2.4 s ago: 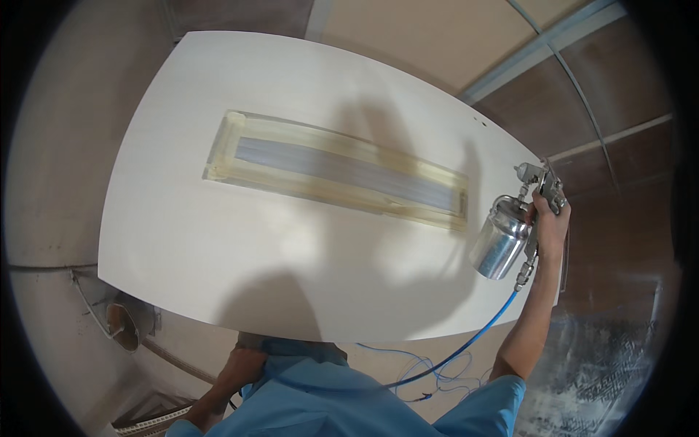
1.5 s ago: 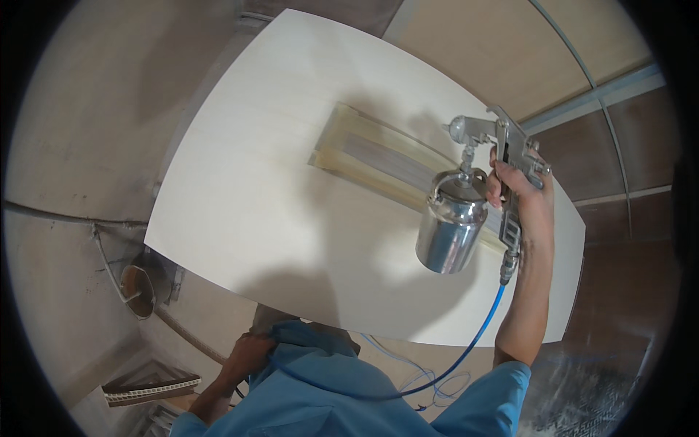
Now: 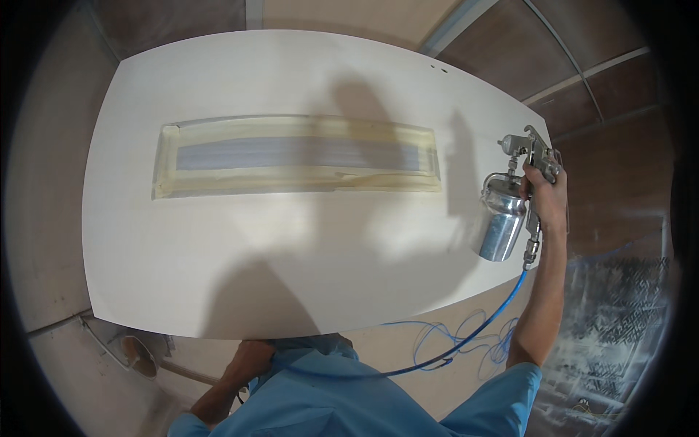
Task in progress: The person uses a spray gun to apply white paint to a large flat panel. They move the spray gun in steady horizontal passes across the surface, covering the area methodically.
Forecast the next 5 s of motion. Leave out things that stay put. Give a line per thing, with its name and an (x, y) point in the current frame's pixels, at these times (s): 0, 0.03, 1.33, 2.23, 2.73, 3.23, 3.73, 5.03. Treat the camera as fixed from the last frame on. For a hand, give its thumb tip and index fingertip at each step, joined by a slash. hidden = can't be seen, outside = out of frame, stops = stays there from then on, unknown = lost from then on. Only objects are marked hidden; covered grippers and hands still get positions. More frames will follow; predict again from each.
metal spray gun with cup: (518, 191) (520, 193) (546, 216) (555, 332) (435, 393) outside outside outside
blue air hose: (459, 347) (461, 350) (478, 401) (438, 409) outside outside outside outside
left hand: (270, 359)/(272, 355) (270, 361)/(272, 358) (322, 361)/(327, 358) (320, 337)/(328, 338) (357, 348)/(360, 346) (410, 436)/outside outside (457, 395)/(459, 400)
right hand: (531, 166)/(530, 165) (530, 166)/(529, 164) (567, 186)/(568, 187) (571, 345)/(577, 331) (461, 432)/(498, 421) outside outside outside

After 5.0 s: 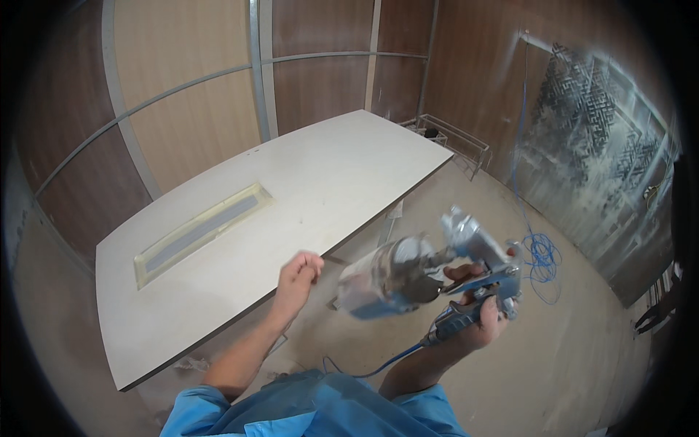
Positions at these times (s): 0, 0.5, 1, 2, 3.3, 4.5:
metal spray gun with cup: (437, 273) (441, 219) (404, 162) (280, 139) (329, 129) (390, 119)
blue air hose: (377, 369) (390, 326) (425, 314) (390, 224) (414, 231) (434, 198)
left hand: (315, 267)/(324, 266) (390, 341)/(397, 342) (356, 363)/(356, 363) (403, 312)/(404, 310) (416, 336)/(414, 331) (434, 281)/(434, 284)
right hand: (486, 300)/(502, 255) (458, 233)/(486, 200) (420, 136)/(424, 113) (274, 117)/(270, 112) (320, 111)/(310, 101) (382, 104)/(376, 93)

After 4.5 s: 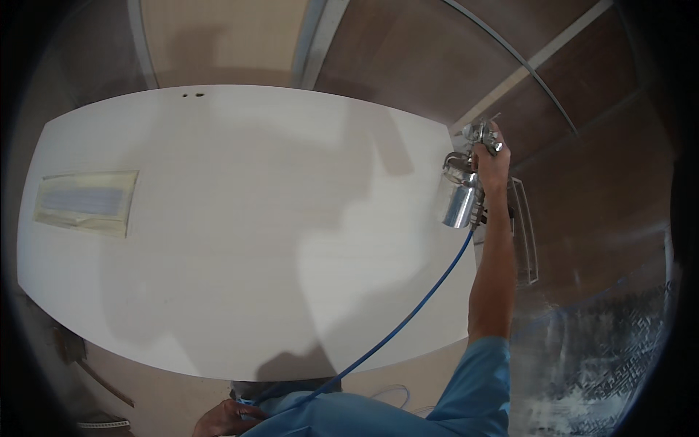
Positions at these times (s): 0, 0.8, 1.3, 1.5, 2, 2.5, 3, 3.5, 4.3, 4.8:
metal spray gun with cup: (467, 175) (381, 143) (340, 123) (316, 119) (447, 180) (485, 201) (320, 151) (349, 208) (490, 231) (346, 199)
blue air hose: (393, 333) (368, 352) (376, 322) (371, 326) (396, 347) (418, 361) (367, 356) (406, 380) (450, 380) (417, 387)
left hand: (262, 423)/(266, 419) outside outside/(303, 436) (285, 436)/outside (273, 424)/(276, 426) (295, 435)/(300, 431) (238, 432)/outside (261, 436)/outside (298, 436)/(303, 433) outside
right hand: (479, 146)/(487, 122) (392, 105)/(395, 76) (341, 81)/(339, 49) (323, 82)/(319, 52) (458, 155)/(465, 127) (500, 177)/(510, 155) (327, 115)/(333, 80) (355, 172)/(358, 124) (505, 210)/(515, 181) (354, 159)/(355, 105)

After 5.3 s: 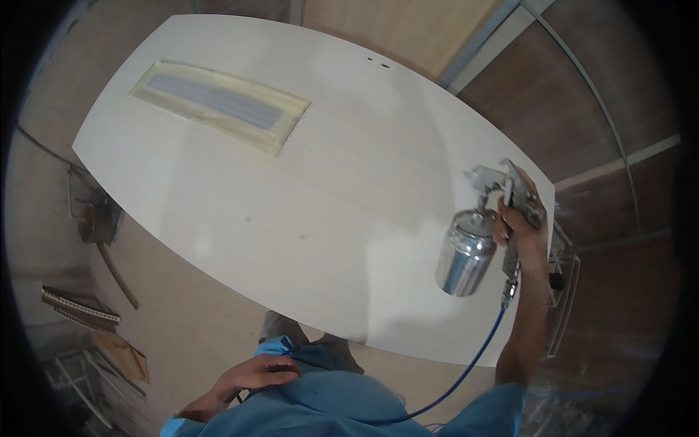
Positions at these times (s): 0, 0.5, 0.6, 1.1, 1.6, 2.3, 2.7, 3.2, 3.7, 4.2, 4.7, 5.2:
metal spray gun with cup: (485, 227) (551, 330) (549, 338) (497, 290) (407, 229) (413, 193) (391, 239) (351, 263) (385, 208) (449, 295) (525, 313) (465, 271)
blue air hose: (454, 385) (464, 412) (459, 416) (425, 392) (389, 366) (393, 334) (395, 369) (342, 398) (355, 336) (387, 398) (445, 367) (423, 372)
left hand: (295, 375)/(299, 376) (354, 386)/(350, 379) (351, 393)/(348, 386) (370, 407)/(380, 403) (258, 350)/(259, 346) (265, 361)/(270, 362) (263, 364)/(268, 364) (258, 356)/(263, 357) (256, 353)/(260, 356) (243, 339)/(247, 341) (256, 331)/(256, 329) (247, 335)/(248, 337)
right hand: (505, 207)/(514, 168) (572, 318)/(587, 301) (575, 327)/(590, 312) (525, 280)/(540, 251) (431, 213)/(445, 157) (429, 163)/(440, 118) (402, 229)/(414, 170) (364, 247)/(382, 186) (404, 185)/(422, 132) (477, 295)/(505, 254) (545, 306)/(566, 292) (481, 272)/(504, 234)

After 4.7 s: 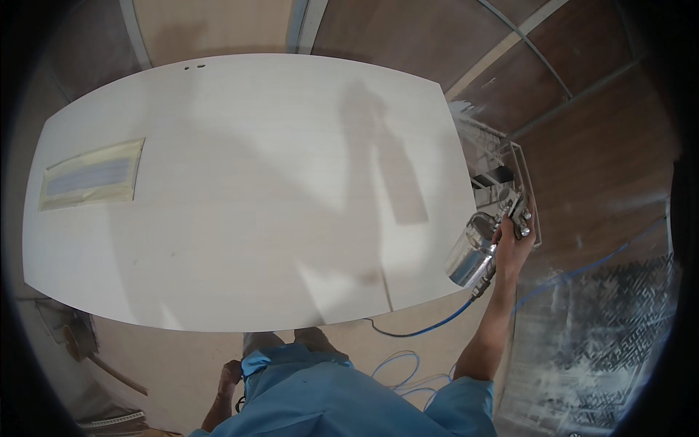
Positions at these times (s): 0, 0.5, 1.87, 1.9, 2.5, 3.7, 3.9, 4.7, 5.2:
metal spray gun with cup: (487, 236) (365, 229) (483, 388) (482, 387) (489, 384) outside outside (353, 112) (219, 73)
blue air hose: (424, 330) (367, 364) (367, 412) (367, 411) (375, 415) outside (354, 424) (248, 359) (217, 312)
left hand: (247, 367)/(247, 364) (241, 374)/(243, 375) (328, 321)/(335, 315) (333, 314)/(339, 307) (401, 326)/(402, 319) outside (216, 399)/(218, 391) (169, 423)/(170, 415) (150, 406)/(153, 401)
right hand: (506, 218)/(525, 193) (383, 222)/(397, 164) (513, 395)/(522, 386) (512, 395)/(521, 386) (518, 394)/(523, 385) unknown

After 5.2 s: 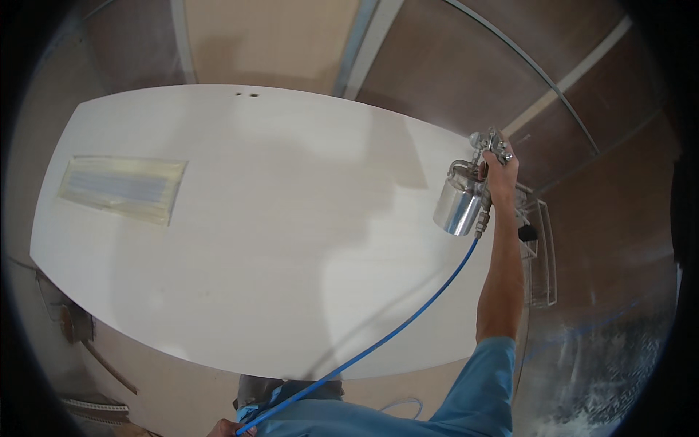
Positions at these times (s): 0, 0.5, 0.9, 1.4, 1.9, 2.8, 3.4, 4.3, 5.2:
metal spray gun with cup: (472, 184) (458, 166) (293, 82) (395, 167) (435, 220) (488, 301) (503, 293) (604, 368) (506, 267)
blue air hose: (377, 344) (365, 334) (275, 287) (295, 335) (254, 364) (385, 390) (400, 415) outside (441, 424)
left hand: (250, 424)/(243, 416) (237, 410)/(231, 402) (209, 415)/(209, 410) (183, 392)/(185, 386) (138, 378)/(143, 374) (273, 413)/(267, 403) (264, 436)/(255, 419) outside (311, 434)/(277, 434)
right hand: (486, 153)/(493, 131) (472, 134)/(479, 111) (294, 42)/(302, 25) (409, 130)/(423, 102) (461, 175)/(485, 152) (501, 286)/(516, 270) (520, 278)/(532, 252) (616, 355)/(626, 340) (524, 253)/(530, 224)

